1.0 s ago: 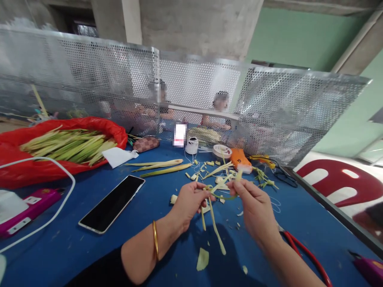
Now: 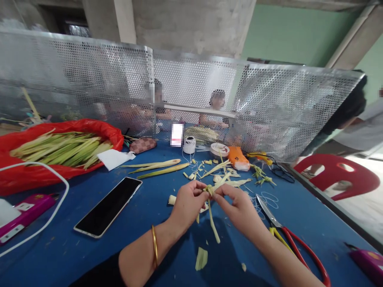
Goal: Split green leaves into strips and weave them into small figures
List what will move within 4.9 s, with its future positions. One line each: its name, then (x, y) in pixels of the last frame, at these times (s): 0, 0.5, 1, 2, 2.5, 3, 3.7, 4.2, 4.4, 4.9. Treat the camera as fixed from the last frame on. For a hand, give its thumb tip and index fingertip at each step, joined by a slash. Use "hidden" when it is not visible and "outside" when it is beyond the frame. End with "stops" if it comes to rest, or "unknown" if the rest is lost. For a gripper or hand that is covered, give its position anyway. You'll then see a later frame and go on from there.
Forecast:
right hand: (215, 194)/(216, 204) (216, 194)/(210, 196) (218, 195)/(219, 204) (213, 190)/(212, 195) (215, 193)/(218, 191) (213, 194)/(211, 189) (221, 187)/(216, 188) (215, 199)/(207, 201) (223, 189)/(217, 192) (245, 174)/(234, 170)

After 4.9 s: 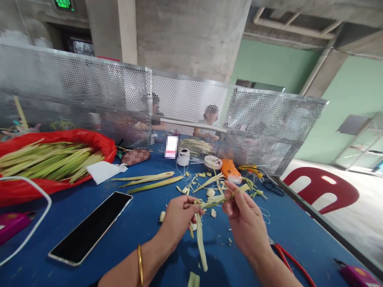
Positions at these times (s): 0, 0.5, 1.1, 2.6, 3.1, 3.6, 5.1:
green leaf strips partly woven into a figure: (201, 206) (201, 206) (205, 208) (206, 212) (204, 210) (209, 217) (212, 217)
left hand: (201, 204)/(200, 204) (199, 205)/(201, 200) (204, 212)/(209, 210) (205, 215)/(211, 214) (202, 212)/(208, 210) (205, 218)/(211, 221) (219, 224)/(217, 227)
right hand: (236, 189)/(226, 184) (212, 203)/(211, 209) (211, 207)/(206, 203) (212, 215)/(213, 215) (209, 207)/(209, 214) (208, 210)/(213, 217) (222, 194)/(222, 201)

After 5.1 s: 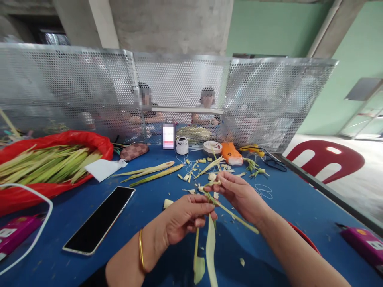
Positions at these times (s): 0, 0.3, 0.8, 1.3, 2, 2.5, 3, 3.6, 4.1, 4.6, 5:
green leaf strips partly woven into a figure: (211, 200) (208, 202) (198, 197) (206, 199) (200, 194) (207, 198) (213, 213) (204, 198) (201, 192) (196, 198) (194, 196)
left hand: (218, 206)/(217, 209) (216, 206)/(219, 205) (202, 184)/(208, 193) (208, 190)/(212, 198) (201, 191)/(200, 188) (209, 201)/(212, 201) (220, 214)/(221, 219) (211, 194)/(208, 199) (202, 183)/(205, 193) (203, 188)/(205, 187) (201, 186)/(201, 183)
right hand: (219, 177)/(221, 184) (215, 181)/(214, 183) (208, 189)/(205, 181) (210, 181)/(209, 191) (202, 201)/(210, 216) (209, 190)/(210, 195) (207, 190)/(216, 199) (208, 198)/(213, 209) (215, 189)/(210, 192) (196, 208)/(200, 217) (198, 216)/(202, 224)

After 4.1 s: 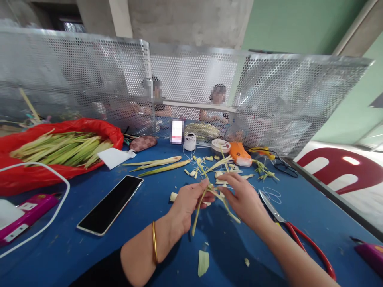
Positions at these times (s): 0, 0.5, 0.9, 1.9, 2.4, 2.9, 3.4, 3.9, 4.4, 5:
green leaf strips partly woven into a figure: (209, 188) (204, 193) (203, 191) (203, 187) (206, 186) (215, 193) (217, 194) (218, 206) (219, 207) (212, 192)
left hand: (211, 180)/(213, 189) (212, 184)/(214, 183) (210, 182)/(210, 179) (209, 183)/(207, 180) (209, 180)/(209, 180) (221, 191)/(220, 196) (222, 193)/(217, 204) (224, 205)/(214, 215) (227, 205)/(224, 215) (218, 189)/(217, 196)
right hand: (223, 186)/(218, 189) (203, 203)/(207, 212) (205, 211)/(209, 219) (210, 196)/(215, 211) (210, 194)/(211, 197) (221, 179)/(221, 185) (223, 182)/(225, 194) (216, 186)/(219, 194) (217, 186)/(220, 195) (216, 186)/(221, 201)

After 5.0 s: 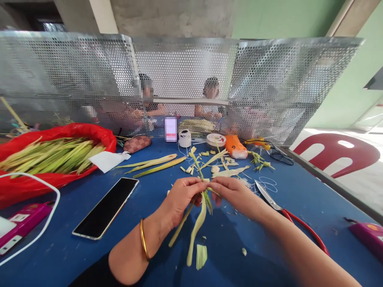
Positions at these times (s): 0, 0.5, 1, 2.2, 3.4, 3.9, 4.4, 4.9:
green leaf strips partly woven into a figure: (205, 188) (206, 189) (204, 185) (203, 181) (202, 179) (203, 180) (207, 183) (201, 181)
left hand: (211, 184)/(211, 191) (217, 189)/(214, 200) (206, 178)/(205, 189) (206, 182)/(209, 179) (199, 175)/(203, 179) (203, 182)/(205, 180) (209, 187)/(210, 184) (207, 181)/(205, 178)
right hand: (209, 182)/(215, 195) (212, 182)/(210, 179) (208, 186)/(210, 186) (211, 185)/(213, 192) (208, 184)/(212, 193) (207, 182)/(209, 187) (212, 179)/(211, 182) (198, 193)/(196, 190)

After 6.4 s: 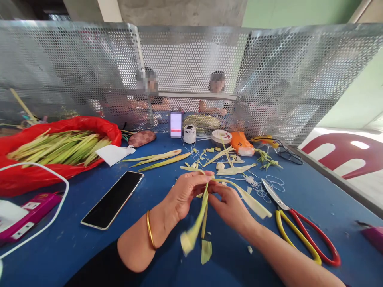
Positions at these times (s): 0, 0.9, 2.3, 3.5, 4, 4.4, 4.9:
green leaf strips partly woven into a figure: (208, 181) (212, 176) (215, 178) (221, 187) (222, 186) (223, 193) (213, 187)
left hand: (211, 177)/(214, 175) (217, 177)/(222, 171) (214, 176)/(213, 167) (226, 189)/(225, 197) (225, 182)/(224, 200) (229, 192)/(223, 205) (217, 174)/(219, 189)
right hand: (208, 192)/(205, 201) (217, 177)/(215, 179) (218, 177)/(217, 178) (219, 178)/(222, 184) (221, 174)/(225, 183) (222, 177)/(226, 186) (217, 187)/(224, 198)

